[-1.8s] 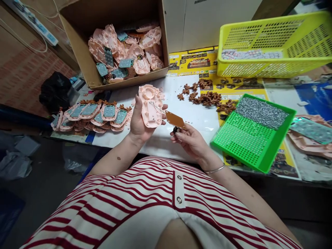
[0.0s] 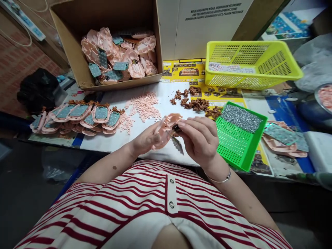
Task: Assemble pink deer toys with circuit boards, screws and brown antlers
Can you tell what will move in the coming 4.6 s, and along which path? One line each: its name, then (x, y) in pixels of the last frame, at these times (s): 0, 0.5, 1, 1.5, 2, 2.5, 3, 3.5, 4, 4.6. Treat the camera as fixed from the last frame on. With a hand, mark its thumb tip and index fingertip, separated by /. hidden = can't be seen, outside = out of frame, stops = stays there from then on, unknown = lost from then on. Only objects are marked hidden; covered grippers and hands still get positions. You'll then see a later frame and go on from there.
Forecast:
pink deer toy shell: (165, 131) (164, 135) (165, 136) (165, 137) (164, 136) (154, 135) (159, 145) stops
wired circuit board with teal keypad: (177, 145) (171, 164) (173, 157) (172, 159) (177, 151) (174, 139) (175, 126) (171, 127) (178, 134) (174, 130)
small round black speaker: (176, 128) (173, 128) (175, 124) (175, 124) (167, 123) (156, 123) (163, 135) stops
left hand: (160, 132)/(180, 121) (160, 137)/(184, 122) (164, 139)/(183, 123) (161, 134)/(182, 127) (171, 123)/(172, 123) (161, 124)/(160, 121) (171, 140)/(170, 136) (172, 139)/(168, 135) (168, 137)/(167, 132) (169, 136)/(168, 134)
right hand: (178, 134)/(176, 125) (176, 134)/(174, 122) (178, 129)/(176, 120) (176, 129)/(174, 124) (173, 128)/(179, 110) (180, 159)/(171, 139) (175, 124)/(175, 130) (174, 119)/(174, 117) (184, 136)/(185, 135) (178, 131)/(177, 133)

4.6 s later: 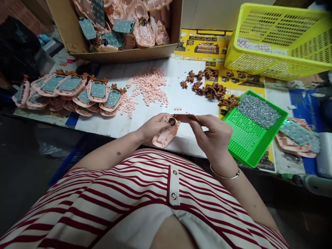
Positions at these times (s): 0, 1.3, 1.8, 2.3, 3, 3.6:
pink deer toy shell: (165, 131) (169, 130) (169, 129) (168, 130) (186, 133) (183, 133)
wired circuit board with teal keypad: (186, 118) (173, 131) (172, 129) (168, 132) (185, 136) (182, 134)
small round black speaker: (172, 121) (171, 116) (171, 116) (170, 117) (191, 121) (190, 122)
left hand: (178, 123)/(175, 122) (172, 125)/(176, 120) (172, 125)/(175, 118) (175, 124)/(175, 121) (195, 134)/(196, 122) (196, 135)/(193, 124)
right hand: (191, 119)/(187, 121) (177, 141)/(171, 136) (175, 140)/(170, 133) (165, 147)/(169, 131) (175, 144)/(191, 124) (188, 136)/(187, 123)

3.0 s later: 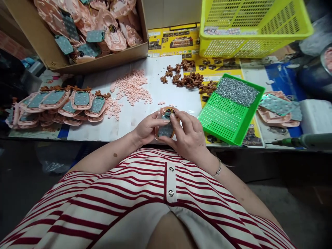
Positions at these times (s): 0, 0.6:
right hand: (160, 137)/(168, 115) (172, 128)/(169, 115)

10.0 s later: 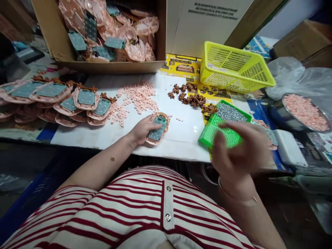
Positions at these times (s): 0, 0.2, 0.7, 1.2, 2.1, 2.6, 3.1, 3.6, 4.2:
pink deer toy shell: (157, 129) (153, 127) (149, 122) (151, 125) (156, 133) (156, 133) (155, 133) (156, 134) (157, 138)
wired circuit board with teal keypad: (157, 129) (153, 128) (149, 123) (151, 126) (156, 134) (156, 134) (155, 134) (156, 134) (157, 138)
brown plastic antlers: hidden hidden (174, 100) (164, 122) (169, 117) (168, 118) (168, 118) (168, 119) (168, 123)
left hand: (165, 126)/(164, 120) (160, 123)/(159, 119) (154, 117)/(154, 113) (156, 121)/(158, 114) (163, 130)/(164, 125) (164, 131)/(164, 126) (163, 130)/(164, 125) (163, 132)/(164, 126) (164, 137)/(165, 131)
right hand: (194, 121)/(195, 110) (174, 99)/(175, 100) (180, 96)/(178, 97) (162, 121)/(161, 121) (172, 119)/(170, 121) (172, 121)/(169, 122) (173, 123)/(169, 123) (173, 123)/(169, 123) (168, 120)/(167, 117)

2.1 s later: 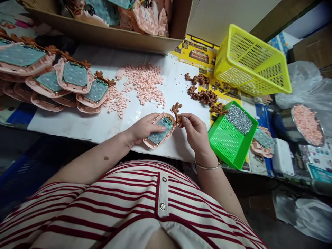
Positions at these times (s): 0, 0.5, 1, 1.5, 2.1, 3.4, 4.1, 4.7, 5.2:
pink deer toy shell: (160, 131) (160, 131) (159, 131) (159, 132) (160, 136) (161, 140) hidden outside hidden
wired circuit board with teal keypad: (160, 131) (160, 132) (159, 132) (159, 132) (160, 137) (161, 141) hidden outside hidden
brown plastic antlers: (177, 114) (175, 114) (175, 115) (175, 115) (175, 121) (173, 121) outside outside outside
left hand: (170, 130)/(169, 122) (170, 130)/(170, 124) (170, 129)/(170, 123) (170, 131)/(169, 124) (170, 138)/(171, 130) (168, 138)/(169, 132) (28, 67)/(8, 49) outside outside
right hand: (181, 117)/(177, 118) (181, 120)/(175, 119) (181, 121)/(176, 121) (181, 121)/(175, 120) (177, 119)/(174, 114) (175, 126)/(174, 122) (175, 128)/(173, 126) (168, 128)/(168, 127) (166, 126)/(166, 125)

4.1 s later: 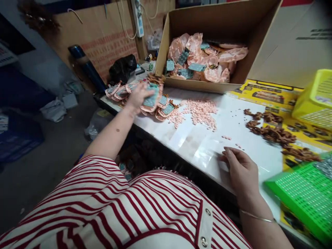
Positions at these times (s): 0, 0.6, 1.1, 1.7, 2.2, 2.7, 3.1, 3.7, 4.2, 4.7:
pink deer toy shell: (151, 95) (119, 87) (111, 79) stops
wired circuit board with teal keypad: (151, 96) (120, 87) (111, 78) stops
brown plastic antlers: (156, 80) (124, 82) (123, 79) (123, 75) stops
stack of assembled pink deer toys: (158, 109) (158, 109) (158, 109) (156, 103) (148, 97) (143, 95) (143, 94) stops
left hand: (156, 92)/(152, 87) (122, 82)/(117, 84) (149, 80)/(146, 74) (170, 113)/(168, 106) (163, 107)/(160, 99) (156, 104)/(154, 96) (154, 102)/(153, 94) (159, 101)/(157, 93) (208, 75)/(202, 72) (213, 73)/(207, 66)
right hand: (225, 149)/(223, 150) (217, 148)/(217, 150) (216, 146)/(216, 148) (213, 149)/(212, 150) (213, 150)/(211, 151) (212, 150)/(210, 151) (212, 151)/(209, 151) (211, 149)/(209, 150) (212, 146)/(207, 150) (211, 150)/(207, 153)

